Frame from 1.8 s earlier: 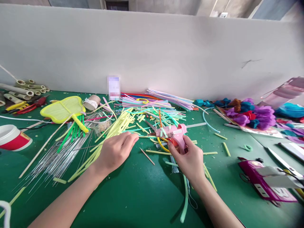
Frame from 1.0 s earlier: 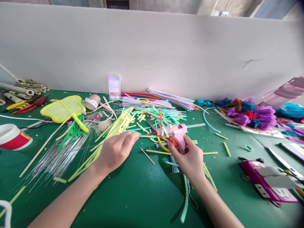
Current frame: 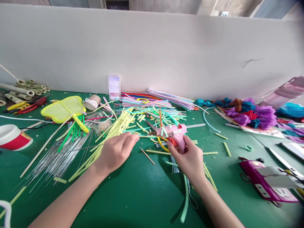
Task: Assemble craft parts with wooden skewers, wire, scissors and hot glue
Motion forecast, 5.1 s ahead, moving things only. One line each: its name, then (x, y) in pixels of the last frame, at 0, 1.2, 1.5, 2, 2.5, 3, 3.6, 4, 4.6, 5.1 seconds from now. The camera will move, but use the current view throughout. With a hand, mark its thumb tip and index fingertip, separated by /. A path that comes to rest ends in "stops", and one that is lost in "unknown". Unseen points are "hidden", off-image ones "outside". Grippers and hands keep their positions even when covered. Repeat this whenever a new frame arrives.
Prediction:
pink hot glue gun: (176, 134) (210, 134) (218, 135) hidden hidden hidden hidden hidden hidden hidden
thin green-wrapped wire stem: (146, 136) (133, 126) (147, 91) (161, 73) (173, 78) (172, 85) (163, 84) (165, 83) (161, 84) (167, 102)
left hand: (136, 139)/(137, 139) (127, 131)/(130, 131) (140, 95)/(142, 105) (153, 80)/(152, 89) (166, 85)/(166, 93) (171, 93)/(174, 100) (163, 88)/(164, 95) (166, 89)/(166, 97) (163, 88)/(161, 96) (163, 101)/(165, 109)
right hand: (169, 142)/(180, 150) (206, 133)/(219, 137) (204, 93)/(189, 96) (177, 73)/(168, 62) (165, 81)/(170, 83) (166, 90)/(171, 91) (178, 75)/(171, 71) (184, 72)/(177, 58) (178, 77)/(173, 82) (212, 75)/(198, 77)

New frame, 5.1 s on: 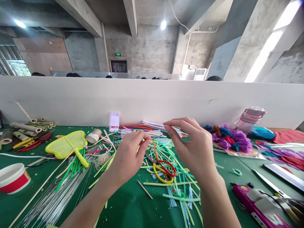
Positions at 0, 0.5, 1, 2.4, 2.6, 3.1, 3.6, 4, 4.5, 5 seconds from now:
thin green-wrapped wire stem: (151, 139) (150, 138) (150, 131) (151, 135) (151, 135) (150, 136) (141, 129) (106, 129) (98, 126) (93, 124)
left hand: (149, 140)/(151, 144) (148, 139)/(148, 144) (150, 136)/(152, 137) (155, 142)/(155, 140) (155, 142)/(154, 144) (153, 141)/(155, 144) (146, 134)/(147, 136) (110, 119)/(110, 121) (101, 117)/(103, 119) (96, 116)/(97, 117)
right hand: (169, 127)/(163, 128) (168, 125)/(170, 137) (146, 135)/(144, 134) (149, 135)/(152, 135) (149, 135)/(151, 136) (147, 135)/(150, 137) (147, 133)/(146, 130) (113, 182)/(111, 185) (60, 205)/(51, 211) (83, 190)/(86, 194)

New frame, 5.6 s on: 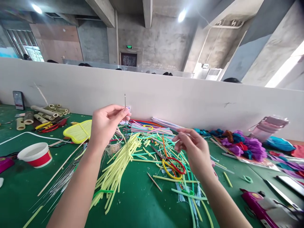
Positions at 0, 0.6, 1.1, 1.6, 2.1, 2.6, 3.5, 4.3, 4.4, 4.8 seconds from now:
thin green-wrapped wire stem: (125, 117) (160, 130) (165, 131) (168, 132) (167, 130) (166, 130) (164, 129) (165, 130) stops
thin silver wire: (155, 185) (167, 190) stops
left hand: (130, 110)/(129, 110) (164, 133)/(163, 137) (170, 136)/(169, 137) (171, 137)/(171, 140) (170, 136)/(169, 137) (168, 133)/(168, 135) (166, 133)/(165, 133) (169, 136)/(163, 134) stops
right hand: (176, 134)/(174, 133) (167, 125)/(163, 121) (166, 129)/(166, 130) (169, 133)/(167, 130) (187, 118)/(171, 123) (188, 117)/(169, 121) (182, 120)/(169, 119) (174, 125)/(168, 121) (174, 125)/(167, 121) (170, 127)/(166, 123)

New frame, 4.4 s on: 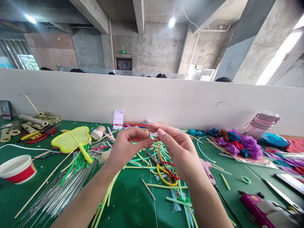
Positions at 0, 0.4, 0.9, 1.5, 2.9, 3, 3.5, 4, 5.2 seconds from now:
thin green-wrapped wire stem: (149, 135) (149, 136) (152, 139) stops
left hand: (155, 141)/(148, 140) (155, 142)/(147, 141) (155, 140)/(160, 141) (155, 143)/(153, 141) (157, 144)/(149, 143) (158, 145)/(153, 141) (157, 146)/(157, 143) (157, 143)/(154, 142) (160, 146)/(153, 144)
right hand: (157, 130)/(149, 126) (152, 133)/(147, 128) (155, 133)/(151, 132) (154, 133)/(152, 131) (152, 136)/(152, 133) (153, 135)/(152, 133) (154, 137)/(154, 134) (154, 136)/(153, 133) (155, 134)/(154, 134)

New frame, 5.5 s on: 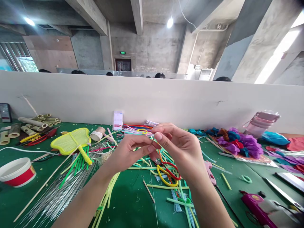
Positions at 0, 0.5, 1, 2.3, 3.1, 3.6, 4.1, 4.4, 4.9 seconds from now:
thin green-wrapped wire stem: (153, 141) (152, 140) (151, 140) (154, 143) (156, 146) (159, 147) (159, 148) (159, 147) (159, 150)
left hand: (156, 146)/(160, 150) (158, 144)/(158, 145) (158, 143)/(157, 143) (159, 148)/(155, 149) (161, 149)/(162, 147) (163, 154)/(164, 151) (165, 156)/(165, 153) (163, 150)/(165, 152) (165, 156)/(169, 155)
right hand: (155, 134)/(153, 134) (154, 134)/(152, 134) (155, 133)/(154, 133) (157, 136)/(156, 138) (159, 134)/(154, 138) (160, 136)/(164, 140) (159, 138)/(167, 143) (158, 144)/(155, 133) (161, 145)/(167, 147)

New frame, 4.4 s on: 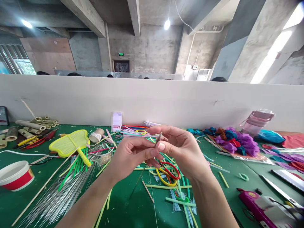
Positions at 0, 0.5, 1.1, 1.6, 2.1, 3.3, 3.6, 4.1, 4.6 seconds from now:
left hand: (160, 150)/(162, 152) (161, 155)/(165, 154) (158, 153)/(163, 160) (160, 155)/(165, 164) (159, 156)/(164, 163) (159, 154)/(163, 160) (158, 149)/(158, 143) (156, 148)/(157, 146) (157, 150)/(158, 151)
right hand: (154, 144)/(151, 133) (156, 144)/(163, 146) (159, 143)/(159, 139) (159, 144)/(162, 143) (159, 143)/(161, 143) (160, 138)/(159, 143) (159, 132)/(157, 134) (158, 131)/(156, 132) (157, 136)/(158, 136)

